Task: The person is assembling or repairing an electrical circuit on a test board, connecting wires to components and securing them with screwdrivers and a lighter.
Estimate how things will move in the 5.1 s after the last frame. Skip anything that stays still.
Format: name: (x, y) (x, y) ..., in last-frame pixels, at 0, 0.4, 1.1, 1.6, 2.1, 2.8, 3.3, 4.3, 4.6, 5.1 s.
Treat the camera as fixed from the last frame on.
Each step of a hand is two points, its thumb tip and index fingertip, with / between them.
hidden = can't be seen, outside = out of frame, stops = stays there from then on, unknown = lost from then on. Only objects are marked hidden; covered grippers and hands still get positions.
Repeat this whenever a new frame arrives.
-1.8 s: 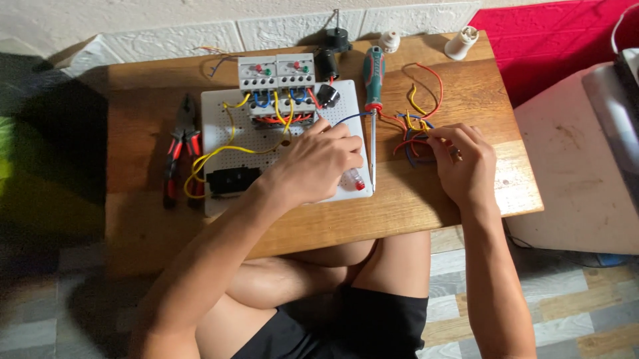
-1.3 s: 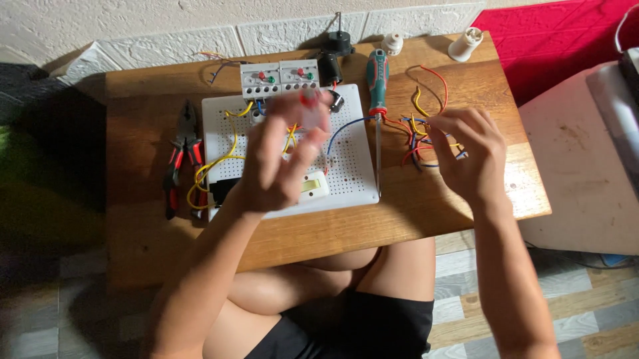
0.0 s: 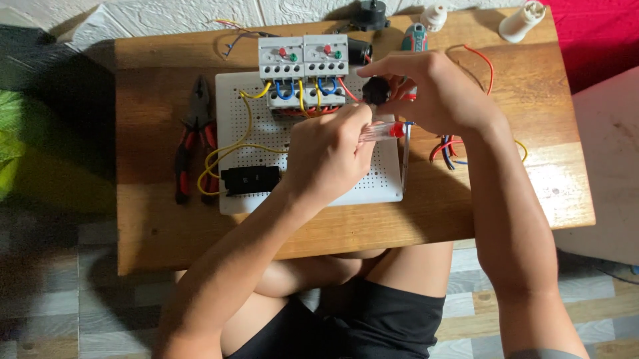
clear tester screwdriver with red cap: (373, 132) (358, 131) (354, 129) (350, 131) (357, 142) (365, 144) (372, 145) (354, 148) (354, 147) (350, 143)
black lamp socket core: (376, 91) (388, 89) (395, 83) (399, 87) (396, 89) (393, 92) (386, 94) (377, 102) (371, 105) (362, 110)
short blue wire: hidden (370, 106) (373, 107) (372, 108) (371, 109) (373, 107) (371, 108) (355, 118) (350, 121) (342, 125)
left hand: (365, 127)/(360, 132) (359, 122)/(352, 134) (359, 128)/(346, 139) (360, 130)/(348, 139) (363, 126)/(355, 135) (366, 117)/(366, 118) (364, 117)/(360, 125) (346, 123)/(353, 116) (342, 125)/(355, 95) (361, 130)/(354, 87)
right hand: (386, 115)/(361, 72) (389, 117)/(374, 83) (393, 108)/(381, 71) (396, 113)/(383, 76) (395, 117)/(381, 79) (393, 121)/(379, 82) (395, 125)/(377, 86) (384, 127)/(375, 92) (379, 111)/(366, 95) (370, 122)/(356, 101)

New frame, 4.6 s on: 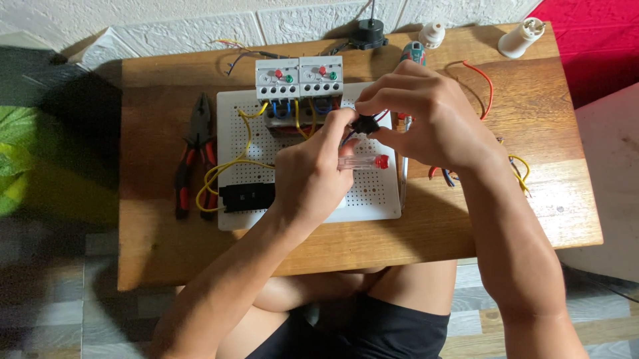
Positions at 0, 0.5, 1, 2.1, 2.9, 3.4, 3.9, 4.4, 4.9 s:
clear tester screwdriver with red cap: (353, 163) (350, 158) (351, 162) (354, 163) (347, 158) (339, 156) (340, 152) (338, 155) (333, 155)
black lamp socket core: (365, 124) (357, 129) (363, 128) (404, 119) (401, 123) (421, 131) (420, 135) (406, 132) (407, 116)
short blue wire: (348, 138) (340, 142) hidden (371, 123) hidden hidden hidden hidden hidden
left hand: (341, 141)/(352, 114) (359, 146)/(351, 105) (365, 138)/(349, 116) (369, 138)/(370, 114) (359, 134)/(364, 126) (354, 133)/(355, 124) (350, 134)/(352, 129) (352, 141)/(356, 129) (351, 136)/(350, 133)
right hand: (377, 127)/(363, 113) (367, 139)/(352, 119) (382, 120)/(374, 115) (384, 125)/(383, 121) (404, 144)/(390, 108) (388, 155)/(393, 138) (383, 152)/(393, 137) (381, 150)/(368, 118) (369, 152)/(377, 105)

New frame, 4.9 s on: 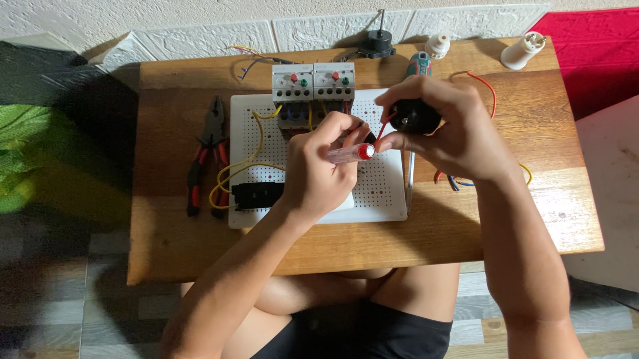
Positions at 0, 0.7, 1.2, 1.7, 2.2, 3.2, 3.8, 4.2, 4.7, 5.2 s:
black lamp socket core: (414, 117) (397, 134) (389, 124) (386, 122) (403, 147) stops
left hand: (360, 137)/(359, 134) (357, 135)/(359, 126) (360, 138)/(362, 128) (368, 139)/(367, 126) (364, 142)/(369, 136) (369, 146)/(369, 143) (364, 143)/(371, 140) (371, 146)/(369, 146) stops
right hand: (377, 153)/(385, 108) (383, 157)/(370, 122) (372, 150)/(368, 106) (398, 148)/(367, 97) (389, 147)/(374, 117) (388, 128)/(373, 90) (393, 119)/(392, 120) (388, 117)/(401, 143) (389, 128)/(391, 130) (404, 121)/(393, 115)

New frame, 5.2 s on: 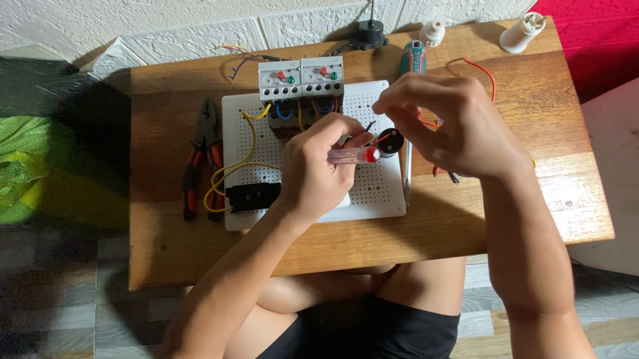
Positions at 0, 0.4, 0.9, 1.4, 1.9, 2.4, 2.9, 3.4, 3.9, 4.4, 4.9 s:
right hand: (395, 115)/(384, 110) (391, 117)/(391, 129) (383, 126)/(385, 128) (385, 129)/(389, 132) (388, 129)/(387, 130) (392, 117)/(396, 136) (384, 129)/(383, 135) (388, 114)/(393, 125) (382, 128)/(382, 128) (415, 78)/(432, 75) (421, 87)/(438, 44)

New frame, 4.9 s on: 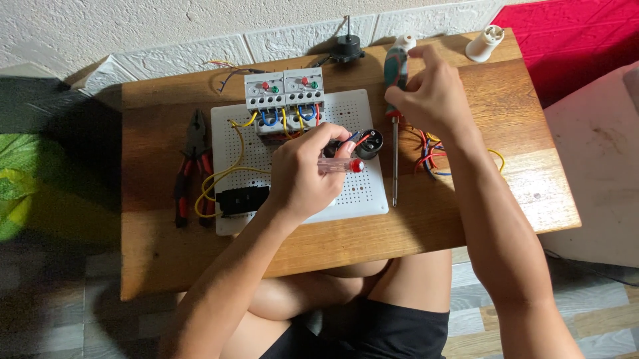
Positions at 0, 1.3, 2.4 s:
clear tester screwdriver with red cap: (333, 165) (360, 152) (357, 153)
teal-handled screwdriver: (395, 115) (501, 72) (476, 83)
left hand: (346, 149)/(345, 143) (356, 158)/(372, 74) (357, 160)/(367, 76)
right hand: (398, 93)/(411, 55) (551, 59)/(582, 33) (525, 74)/(571, 33)

